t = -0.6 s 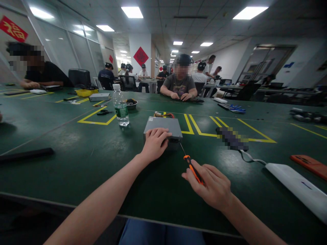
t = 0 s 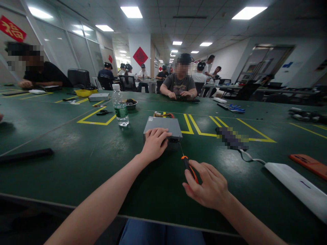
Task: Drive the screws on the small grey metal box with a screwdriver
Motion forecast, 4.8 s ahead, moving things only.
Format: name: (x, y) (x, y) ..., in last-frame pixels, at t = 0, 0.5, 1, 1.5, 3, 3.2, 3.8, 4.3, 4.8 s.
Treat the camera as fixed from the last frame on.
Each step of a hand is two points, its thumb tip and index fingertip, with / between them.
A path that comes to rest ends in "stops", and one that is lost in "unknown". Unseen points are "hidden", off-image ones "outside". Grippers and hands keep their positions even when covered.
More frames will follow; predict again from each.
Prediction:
orange and black screwdriver: (188, 164) (189, 163) (190, 162) (190, 162) (184, 161) (183, 161) (175, 161) stops

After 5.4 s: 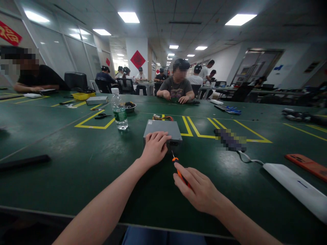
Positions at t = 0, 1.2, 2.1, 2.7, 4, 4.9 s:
right hand: (181, 183)/(173, 178) (173, 191)/(173, 184) (175, 184)/(170, 178) (174, 178)/(173, 174) (175, 178)/(174, 173) (175, 175)/(176, 173)

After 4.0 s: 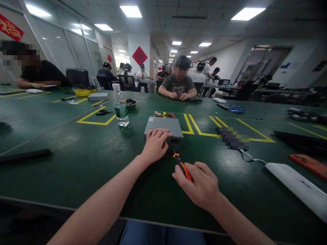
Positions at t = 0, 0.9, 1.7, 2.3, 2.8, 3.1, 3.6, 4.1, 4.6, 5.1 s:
orange and black screwdriver: (179, 161) (178, 161) (178, 161) (177, 162) (178, 161) (174, 163) (176, 162) (176, 162) (185, 161) (192, 162)
right hand: (175, 174)/(175, 169) (176, 172)/(176, 170) (178, 172)/(177, 171) (174, 178)/(171, 176) (173, 175)/(176, 171) (175, 178)/(168, 175) (175, 173)/(174, 172) (173, 174)/(172, 173) (184, 172)/(183, 172) (191, 170)/(190, 171)

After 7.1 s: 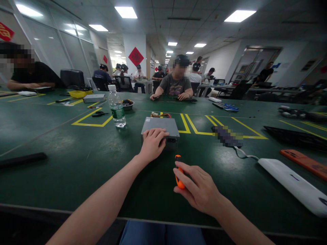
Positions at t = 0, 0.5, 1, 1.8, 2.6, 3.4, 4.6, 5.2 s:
orange and black screwdriver: (179, 163) (183, 163) (187, 162) (185, 164) (187, 163) stops
right hand: (178, 188)/(175, 172) (178, 179)/(177, 173) (184, 173)/(185, 169) (183, 173)/(182, 169) (187, 172)/(183, 170) (187, 170)/(187, 170) stops

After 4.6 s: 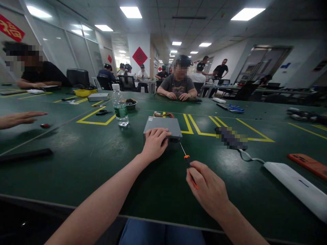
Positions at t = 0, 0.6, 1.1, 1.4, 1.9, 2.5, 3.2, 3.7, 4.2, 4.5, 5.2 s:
orange and black screwdriver: (189, 162) (189, 162) (190, 161) (185, 165) (186, 165) (188, 163) (178, 159) (178, 160) (174, 162) stops
right hand: (192, 171)/(189, 170) (190, 171)/(188, 170) (190, 171)/(190, 169) (186, 174)/(182, 170) (187, 175)/(182, 170) (186, 174)/(184, 174) (176, 172)/(177, 172) (174, 172)/(175, 170) (169, 191)/(168, 175) (175, 189)/(169, 174) (176, 188)/(171, 177)

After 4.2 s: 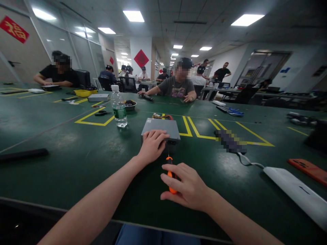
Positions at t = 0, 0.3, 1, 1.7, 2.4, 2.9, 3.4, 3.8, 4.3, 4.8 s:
right hand: (164, 196)/(164, 179) (170, 193)/(164, 177) (171, 193)/(167, 181) (172, 196)/(169, 178) (172, 194)/(164, 176) (169, 196)/(162, 178) (171, 194)/(164, 174) (166, 195)/(166, 180) (168, 195)/(162, 179) (169, 194)/(162, 177)

